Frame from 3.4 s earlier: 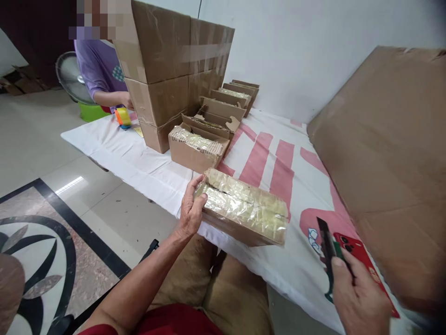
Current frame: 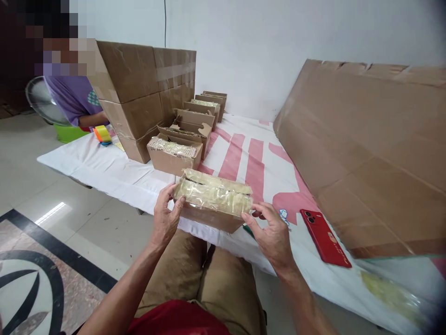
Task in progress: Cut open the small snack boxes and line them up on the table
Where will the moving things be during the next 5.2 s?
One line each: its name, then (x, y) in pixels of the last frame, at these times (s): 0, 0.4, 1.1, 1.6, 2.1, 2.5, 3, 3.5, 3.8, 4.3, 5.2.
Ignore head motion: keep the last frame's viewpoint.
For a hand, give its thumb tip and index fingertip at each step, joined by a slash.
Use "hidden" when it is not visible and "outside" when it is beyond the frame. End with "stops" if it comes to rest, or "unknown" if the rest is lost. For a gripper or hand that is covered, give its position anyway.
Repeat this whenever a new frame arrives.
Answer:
small taped cardboard box: (213, 200) (211, 205) (209, 203) (214, 205) (223, 208) (223, 208) (226, 202) (233, 188) stops
red and clear rice cracker bag: hidden (212, 196) (212, 196) (212, 196) (220, 197) (217, 194) (277, 160) (313, 171) (211, 253) (204, 215) (225, 204)
left hand: (183, 195)/(179, 186) (183, 203)/(177, 200) (183, 205)/(179, 201) (187, 204)/(182, 201) (196, 206)/(191, 202) (195, 208)/(191, 201) (196, 201)/(196, 194) (189, 206)/(185, 183) (180, 208)/(206, 215) (187, 225)/(192, 192) (188, 224)/(190, 196)
right hand: (248, 211)/(250, 208) (249, 233)/(239, 230) (231, 190)/(229, 180) (226, 184)/(236, 193) (232, 199)/(229, 196) (235, 190)/(233, 195) (300, 173)/(302, 180) (341, 200)/(338, 198) (265, 231)/(248, 225) (221, 245)/(223, 216) (235, 234)/(238, 222)

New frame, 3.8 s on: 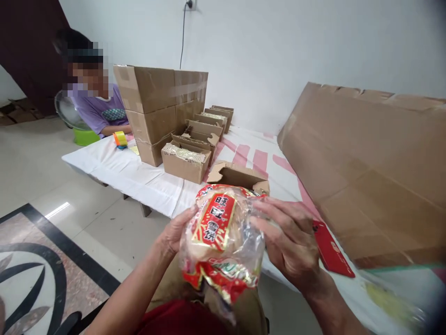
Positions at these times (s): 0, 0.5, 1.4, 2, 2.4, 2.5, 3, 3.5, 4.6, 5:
red and clear rice cracker bag: (222, 237) (214, 210) (232, 202) (259, 167) (271, 131) (271, 119) (255, 123) (169, 174) (179, 171) (176, 172)
left hand: (195, 201)/(215, 211) (202, 215)/(203, 191) (201, 215)/(201, 195) (208, 174)/(199, 166) (218, 152)/(206, 151) (219, 146)/(207, 147) (197, 154)/(188, 151) (154, 193)/(150, 190) (182, 184)/(167, 170) (183, 192)/(168, 176)
right hand: (267, 223)/(253, 215) (229, 237)/(229, 215) (240, 230)/(243, 222) (262, 203)/(274, 188) (291, 161)/(299, 154) (295, 148)/(303, 139) (267, 154)/(275, 149) (179, 187)/(184, 184) (192, 219)/(194, 204) (268, 240)/(271, 226)

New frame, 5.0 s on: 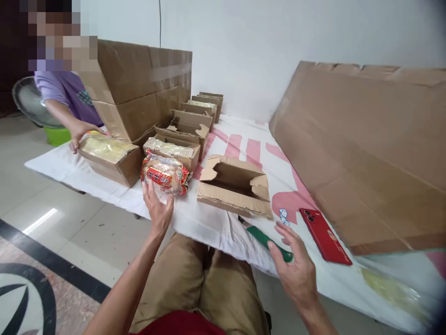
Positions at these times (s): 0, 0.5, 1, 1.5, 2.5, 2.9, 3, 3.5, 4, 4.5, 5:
small taped cardboard box: (234, 188) (236, 191) (237, 195) (238, 197) (239, 195) (222, 203) (204, 208) (142, 214) (144, 195) (146, 197) (148, 197)
left hand: (172, 195)/(154, 178) (208, 189)/(198, 172) (203, 186)/(197, 175) (204, 184)/(198, 175) (211, 196)/(198, 179) (186, 207)/(164, 180) (170, 211)/(147, 186) (104, 217)/(84, 201) (119, 202)/(101, 196) (142, 216)/(120, 208) (158, 222)/(128, 209)
right hand: (269, 240)/(272, 225) (260, 209)/(265, 193) (276, 184)/(272, 177) (277, 187)/(264, 184) (260, 201)/(264, 180) (236, 222)/(253, 187) (223, 227)/(241, 190) (162, 236)/(177, 198) (164, 217)/(179, 188) (171, 224)/(183, 202) (172, 225)/(181, 202)

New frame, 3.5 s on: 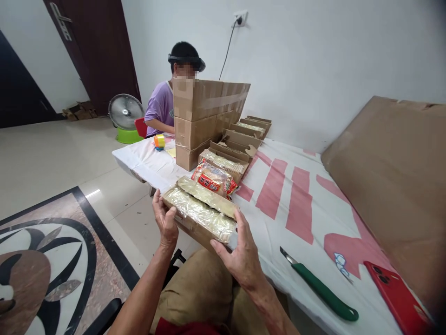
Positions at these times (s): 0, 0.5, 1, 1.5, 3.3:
small taped cardboard box: (200, 212) (197, 197) (195, 200) (198, 200) (202, 190)
left hand: (171, 206)/(158, 189) (177, 197)/(162, 189) (190, 215)/(173, 203) (201, 225)/(180, 206) unknown
right hand: (214, 237)/(235, 208) (210, 222)/(232, 199) (211, 231)/(226, 214) (212, 232)/(225, 213) (212, 233)/(218, 211)

